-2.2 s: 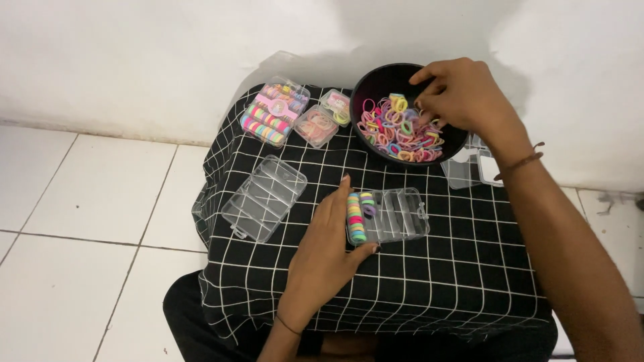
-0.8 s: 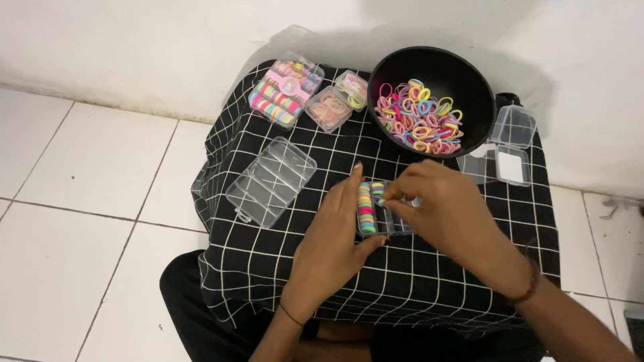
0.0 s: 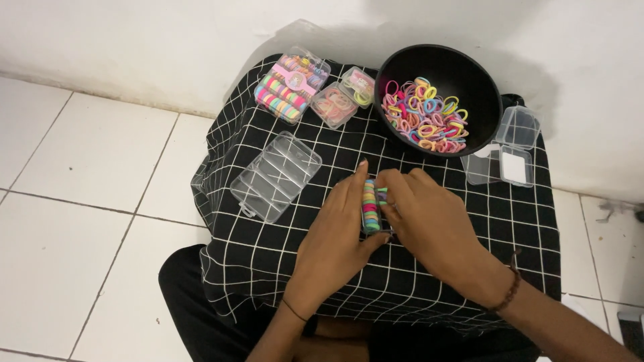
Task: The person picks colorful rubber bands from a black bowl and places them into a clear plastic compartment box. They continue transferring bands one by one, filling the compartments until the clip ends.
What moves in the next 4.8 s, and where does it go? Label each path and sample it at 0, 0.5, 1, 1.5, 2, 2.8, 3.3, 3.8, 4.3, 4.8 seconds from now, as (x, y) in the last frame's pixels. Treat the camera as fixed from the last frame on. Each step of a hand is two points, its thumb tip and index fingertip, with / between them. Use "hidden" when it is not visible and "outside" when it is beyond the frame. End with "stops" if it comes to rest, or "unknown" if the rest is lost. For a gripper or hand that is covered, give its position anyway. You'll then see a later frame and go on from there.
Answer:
blue rubber band: (430, 106) (430, 106) (430, 106) hidden hidden (442, 90) (445, 98) (441, 89) (408, 150) (384, 204)
right hand: (387, 206)/(383, 190) (398, 210)/(375, 176) (394, 206)/(381, 185) (440, 115)/(439, 111) (432, 108)/(432, 100) (450, 89)/(448, 90) (445, 110)/(454, 110) (442, 98)/(442, 100) (416, 151)/(413, 146) (389, 204)/(389, 200)

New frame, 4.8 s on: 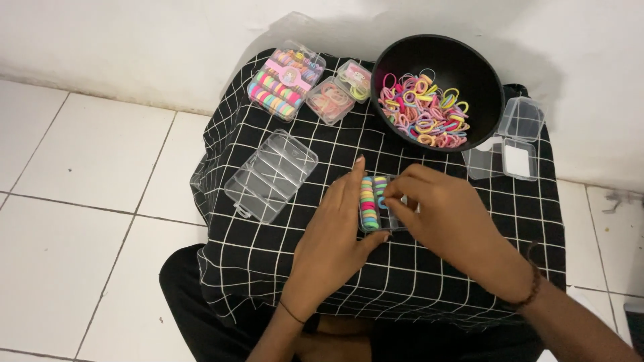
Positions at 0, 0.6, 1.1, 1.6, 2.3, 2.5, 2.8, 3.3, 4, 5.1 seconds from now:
yellow rubber band: hidden hidden hidden (422, 96) (421, 134) (393, 191) (381, 204) (382, 206) (384, 208) (381, 200)
right hand: (387, 202)/(388, 198) (385, 200)/(386, 199) (391, 200)/(399, 192) (424, 103)/(422, 96) (427, 132)/(427, 126) (397, 193)/(397, 187) (382, 206)/(386, 201) (383, 201)/(391, 205) (407, 196)/(436, 196) (387, 198)/(396, 196)

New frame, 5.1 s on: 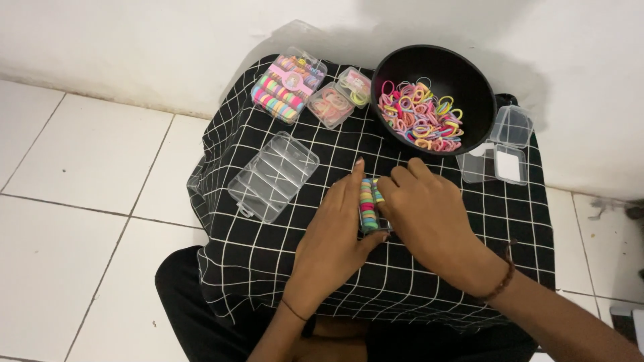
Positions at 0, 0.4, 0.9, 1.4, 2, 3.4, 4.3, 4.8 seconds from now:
hot pink rubber band: hidden hidden hidden hidden hidden (393, 199) (382, 205) (380, 205)
right hand: (385, 200)/(394, 198) (384, 214)/(398, 204) (451, 110)/(443, 110) (449, 103)/(436, 88) (441, 83)/(437, 72) (403, 202)/(397, 189) (382, 207)/(382, 206) (399, 211)/(386, 203)

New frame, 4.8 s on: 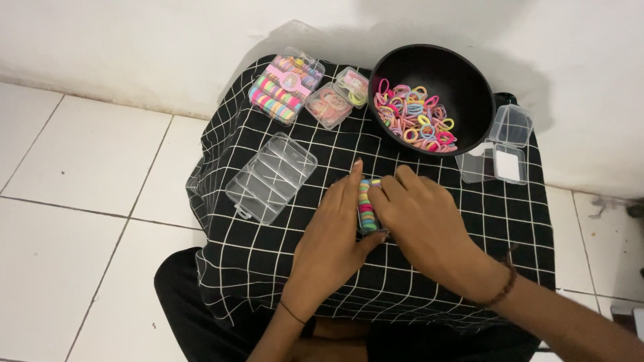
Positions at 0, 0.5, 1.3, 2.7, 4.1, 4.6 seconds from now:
hot pink rubber band: (379, 207) (377, 207) (381, 214) (381, 214) (380, 220) (383, 222)
pale yellow rubber band: hidden hidden hidden (389, 194) (407, 238) (408, 237)
right hand: (398, 212)/(385, 203) (384, 208)/(396, 206) (409, 121)/(427, 129) (393, 201)/(396, 194) (399, 248)/(387, 231) (401, 248)/(381, 213)

